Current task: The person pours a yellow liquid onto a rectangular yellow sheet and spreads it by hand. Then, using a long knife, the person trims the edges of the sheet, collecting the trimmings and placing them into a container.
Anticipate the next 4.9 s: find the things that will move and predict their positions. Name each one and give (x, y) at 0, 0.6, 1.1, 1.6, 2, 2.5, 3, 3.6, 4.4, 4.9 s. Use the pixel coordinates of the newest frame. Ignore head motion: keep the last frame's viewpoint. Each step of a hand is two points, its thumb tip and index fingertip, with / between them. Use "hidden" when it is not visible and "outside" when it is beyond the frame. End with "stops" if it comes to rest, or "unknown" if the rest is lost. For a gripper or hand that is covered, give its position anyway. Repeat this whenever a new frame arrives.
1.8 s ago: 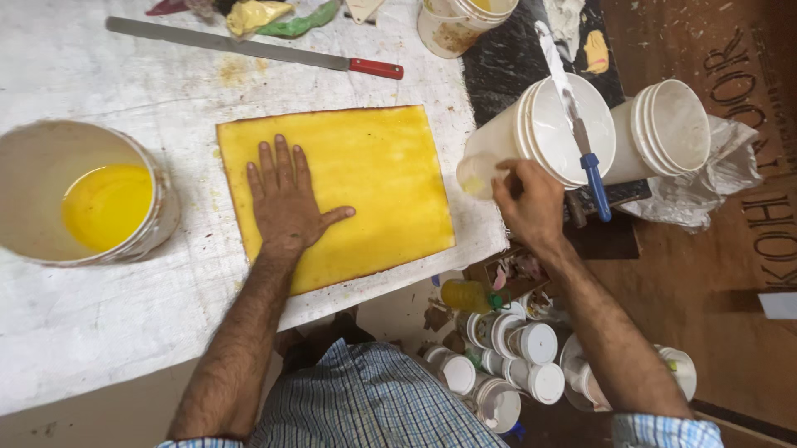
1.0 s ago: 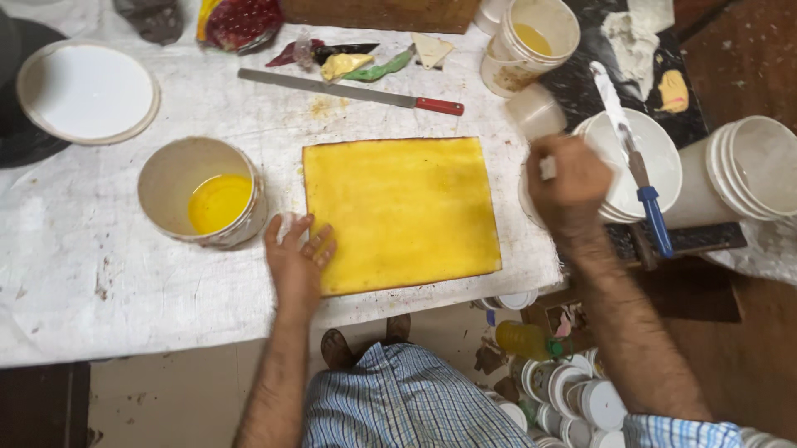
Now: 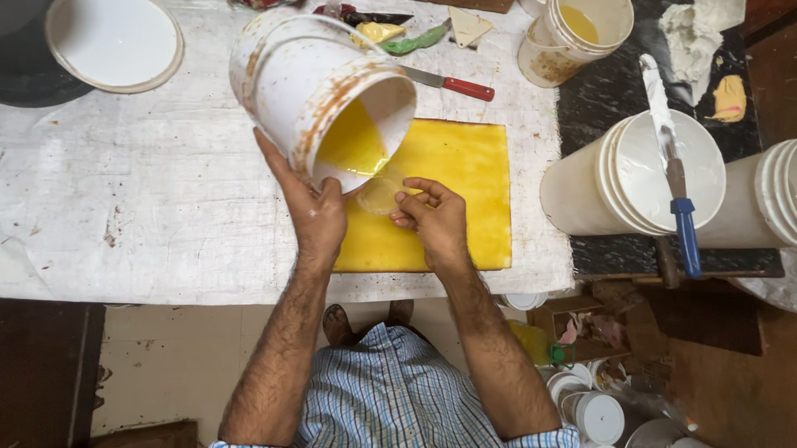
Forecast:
stained white bucket with handle: (321, 102) (368, 92) (354, 111) (211, 136) (207, 144) stops
small clear plastic cup: (380, 194) (423, 194) (418, 194) (370, 203) (356, 206) (354, 138) (383, 86) (406, 88) (484, 93) (550, 173)
left hand: (330, 185)/(258, 128) (370, 175)/(313, 112) (357, 167)/(335, 134) (217, 173)/(209, 161) (360, 259)/(302, 201) (360, 227)/(303, 174) (370, 188)/(326, 129) (382, 192)/(330, 135) (427, 189)/(381, 123) (482, 291)/(457, 210)
right hand: (403, 198)/(406, 187) (443, 199)/(446, 187) (438, 199)/(440, 185) (392, 203)/(393, 184) (378, 208)/(379, 187) (374, 138)/(378, 117) (405, 88)/(412, 64) (433, 93)/(437, 68) (510, 100)/(514, 79) (573, 171)/(579, 149)

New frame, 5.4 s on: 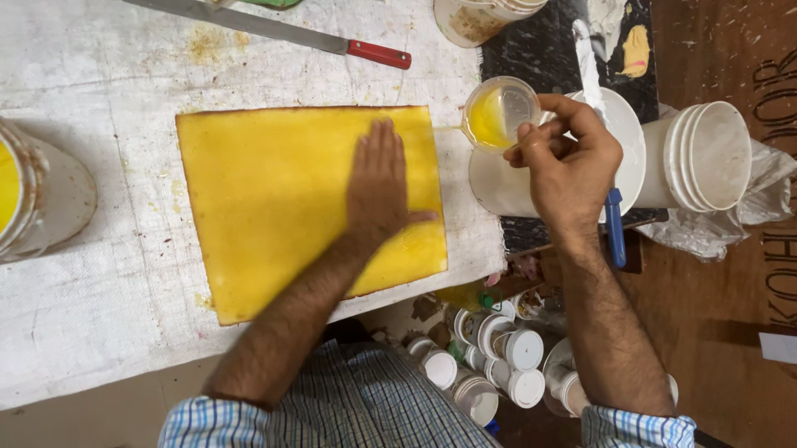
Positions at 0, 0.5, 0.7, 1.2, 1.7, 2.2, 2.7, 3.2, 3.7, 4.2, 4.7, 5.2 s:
stained white bucket with handle: (40, 189) (40, 189) (40, 189) (40, 189) outside (209, 95) (326, 74) (365, 78) (427, 129) (393, 122) (406, 136) outside
small clear plastic cup: (501, 115) (514, 112) (504, 191) (393, 285) (331, 187) (310, 229) (397, 205) (408, 214) hidden hidden hidden (353, 237)
left hand: (435, 225)/(393, 139) (404, 275)/(383, 186) (329, 311)/(288, 224) (8, 265)/outside outside (243, 255)/(144, 200) (366, 237)/(344, 190) (380, 262)/(405, 221) (384, 306)/(447, 314) (301, 331)/(346, 387) (239, 355)/outside outside
right hand: (530, 130)/(536, 106) (542, 125)/(548, 103) (531, 199)/(540, 177) (414, 293)/(421, 277) (355, 219)/(362, 196) (353, 231)/(352, 210) (425, 211)/(420, 189) (433, 210)/(430, 185) (439, 198)/(431, 176) (345, 200)/(344, 192) (421, 151)/(422, 128) (384, 237)/(378, 206)

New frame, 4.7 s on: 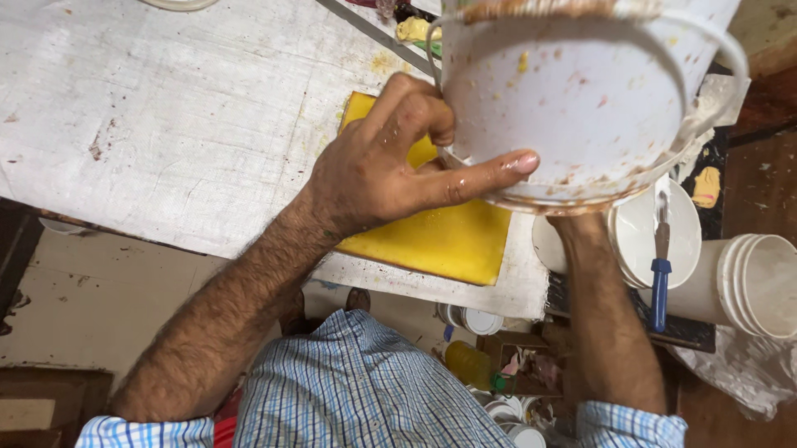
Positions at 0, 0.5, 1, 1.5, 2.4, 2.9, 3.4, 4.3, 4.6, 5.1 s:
stained white bucket with handle: (579, 100) (231, 32) (232, 71) stops
small clear plastic cup: hidden (475, 197) (434, 123) (472, 61) (603, 181) (542, 242) (432, 188) (443, 133) (480, 147) (498, 73)
left hand: (471, 163)/(524, 170) (244, 88)/(169, 60) (382, 205)/(339, 139) (412, 143)/(372, 82) (429, 199)/(414, 130) (378, 265)/(330, 193) (378, 252)/(335, 180) (407, 261)/(364, 189) (431, 248)/(395, 171) (422, 142)/(374, 84)
right hand: (546, 151)/(549, 138) (502, 201)/(503, 180) (458, 125)/(460, 100) (495, 66)/(499, 47) (624, 192)/(635, 174) (565, 251)/(570, 229) (459, 196)/(462, 172) (464, 136)/(469, 113) (500, 153)/(504, 132) (523, 85)/(532, 65)

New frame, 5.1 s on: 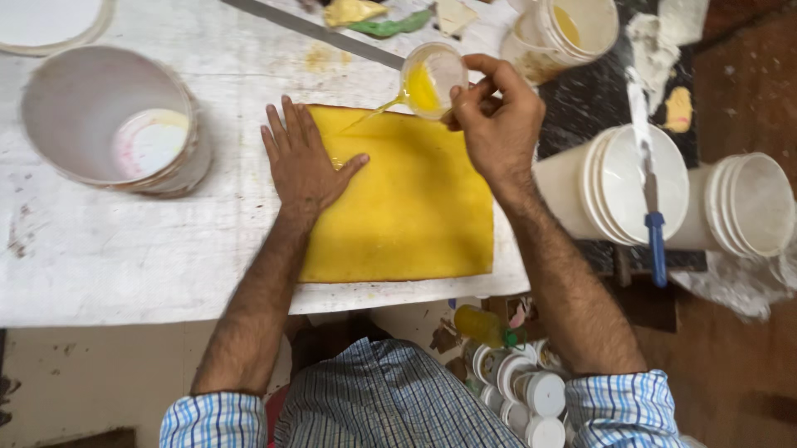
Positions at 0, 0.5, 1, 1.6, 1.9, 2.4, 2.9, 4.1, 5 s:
stained white bucket with handle: (116, 122) (116, 122) (116, 122) (116, 122) (156, 103) (353, 25) (450, 64) (488, 140) (380, 109)
small clear plastic cup: (432, 81) (556, 167) (440, 215) (411, 251) (494, 212) (553, 202) (508, 179) hidden (440, 212)
left hand: (370, 161)/(302, 106) (396, 261)/(370, 181) (380, 276)/(323, 207) (206, 204)/(164, 204) (166, 179)/(95, 156) (380, 157)/(401, 126) (433, 173)/(521, 178) (465, 234)/(547, 267) (409, 254)/(354, 219)
right hand: (462, 90)/(468, 66) (572, 173)/(577, 155) (474, 228)/(481, 212) (448, 254)/(452, 247) (508, 226)/(518, 215) (567, 221)/(570, 231) (529, 193)/(540, 203) (580, 263)/(591, 264) (539, 220)/(547, 206)

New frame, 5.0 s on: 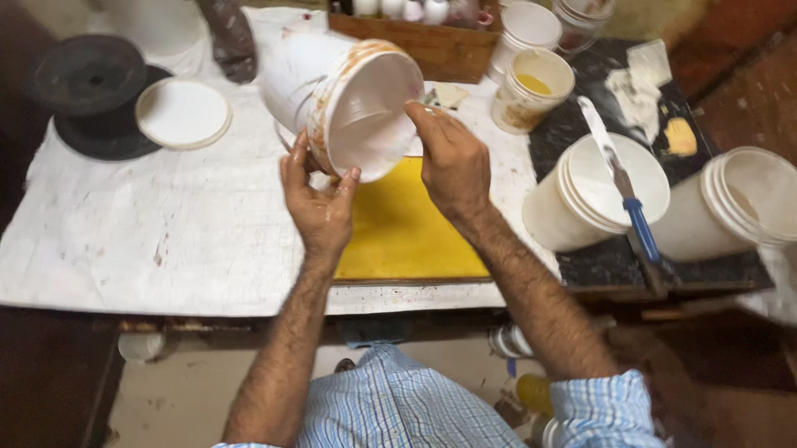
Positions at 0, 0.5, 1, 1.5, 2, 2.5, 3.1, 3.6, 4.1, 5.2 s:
stained white bucket with handle: (342, 106) (279, 142) (264, 93) (264, 114) stops
small clear plastic cup: (365, 137) (296, 153) hidden hidden hidden hidden hidden hidden hidden hidden
long knife with dark wooden handle: (650, 271) (650, 271) (650, 271) (650, 271) (650, 271) (650, 271) (650, 271) hidden hidden (363, 215)
left hand: (355, 173)/(308, 135) (274, 190)/(240, 175) (242, 113)/(227, 110) (312, 209)/(294, 185) (333, 177)/(316, 164) (329, 287)/(307, 265) (439, 275)/(401, 228) (414, 221)/(386, 182) (431, 282)/(404, 229) (355, 286)/(315, 231)
right hand: (430, 135)/(421, 116) (401, 245)/(398, 215) (442, 223)/(448, 221) (401, 248)/(403, 205) (452, 236)/(462, 220) (496, 247)/(497, 235) (517, 266)/(523, 246) (578, 288)/(580, 276) (634, 280)/(651, 259) (401, 300)/(396, 265)

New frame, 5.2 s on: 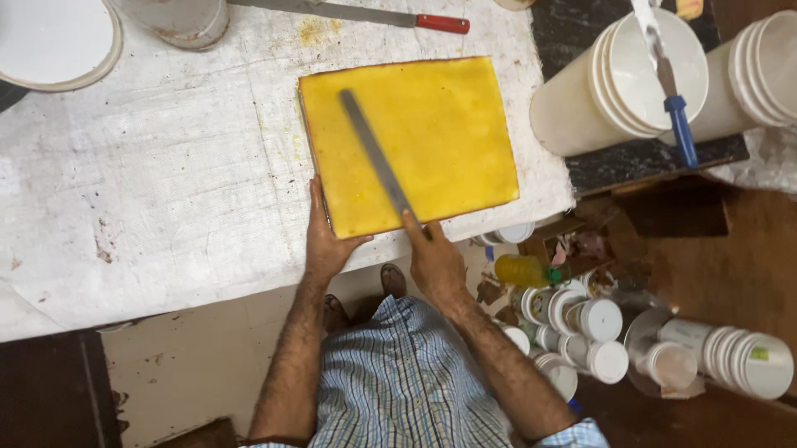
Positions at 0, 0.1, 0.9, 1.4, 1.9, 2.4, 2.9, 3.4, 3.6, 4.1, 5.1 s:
rectangular yellow cake sheet: (408, 143) (408, 143) (408, 143) (408, 143) (408, 143) (408, 143) (408, 143) (408, 143) (408, 143) (386, 148) (339, 157)
long knife with dark wooden handle: (375, 156) (372, 168) (514, 116) (375, 198) (412, 171) (526, 196) (519, 148) (422, 230) (557, 177) (633, 120) (574, 69)
left hand: (374, 234)/(311, 178) (372, 233)/(311, 177) (375, 235)/(309, 176) (381, 233)/(303, 176) (381, 234)/(303, 178) (384, 232)/(313, 176) (353, 246)/(298, 211) (248, 226)/(238, 201) (309, 188)/(293, 162) (538, 128)/(529, 98) (478, 132)/(465, 92)
right hand: (427, 242)/(417, 204) (430, 249)/(410, 215) (491, 205)/(498, 171) (430, 261)/(418, 233) (457, 243)/(446, 215) (508, 280)/(508, 249) (501, 222)/(500, 207) (467, 266)/(456, 244) (527, 262)/(528, 234) (566, 205)/(576, 175) (552, 153)/(547, 133)

